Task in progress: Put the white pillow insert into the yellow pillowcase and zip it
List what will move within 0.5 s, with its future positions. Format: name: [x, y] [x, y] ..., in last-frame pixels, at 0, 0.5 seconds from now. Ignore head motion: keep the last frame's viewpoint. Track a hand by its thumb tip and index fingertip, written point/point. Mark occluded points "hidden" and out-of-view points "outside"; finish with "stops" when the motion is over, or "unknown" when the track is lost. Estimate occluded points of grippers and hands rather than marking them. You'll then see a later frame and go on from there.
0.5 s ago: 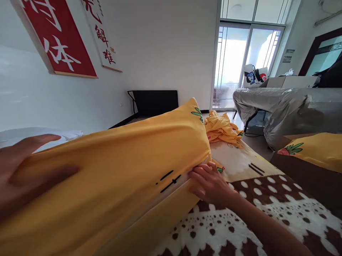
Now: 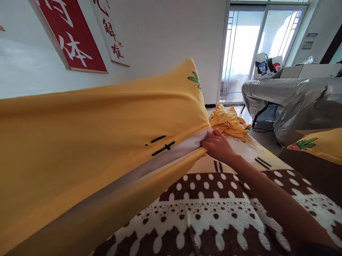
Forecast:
yellow pillowcase: [102, 156] [106, 171]
white pillow insert: [139, 174] [175, 169]
right hand: [204, 144]/[204, 149] [205, 167]/[206, 167]

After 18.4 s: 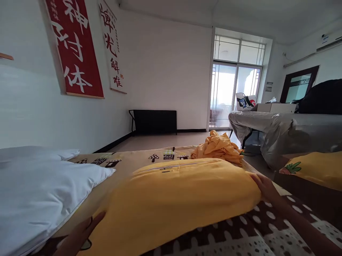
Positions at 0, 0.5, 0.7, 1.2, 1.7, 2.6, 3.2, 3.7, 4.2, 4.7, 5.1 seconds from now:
yellow pillowcase: [176, 198] [178, 198] [179, 198] [183, 194] [178, 188] [183, 199] [188, 194] [187, 189] [188, 185] [189, 186] [192, 184]
white pillow insert: [166, 167] [157, 163] [153, 161] [176, 171] [176, 175] [171, 175] [175, 174] [174, 172] [178, 175] [179, 176] [182, 174]

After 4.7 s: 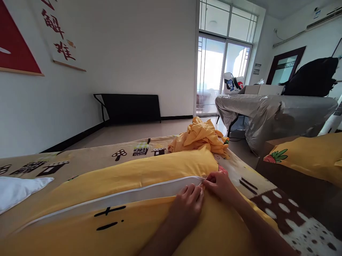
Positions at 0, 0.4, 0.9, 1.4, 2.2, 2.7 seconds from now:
yellow pillowcase: [144, 210] [148, 208] [150, 209] [150, 205] [153, 210] [153, 212]
left hand: [199, 197]/[202, 196] [201, 186]/[197, 197] [203, 179]/[202, 183] [202, 177]/[202, 182] [201, 174]/[201, 176] [198, 175]/[197, 179]
right hand: [203, 182]/[207, 187] [202, 181]/[204, 189] [203, 178]/[207, 186] [205, 175]/[207, 182] [206, 174]/[207, 179] [204, 176]/[200, 178]

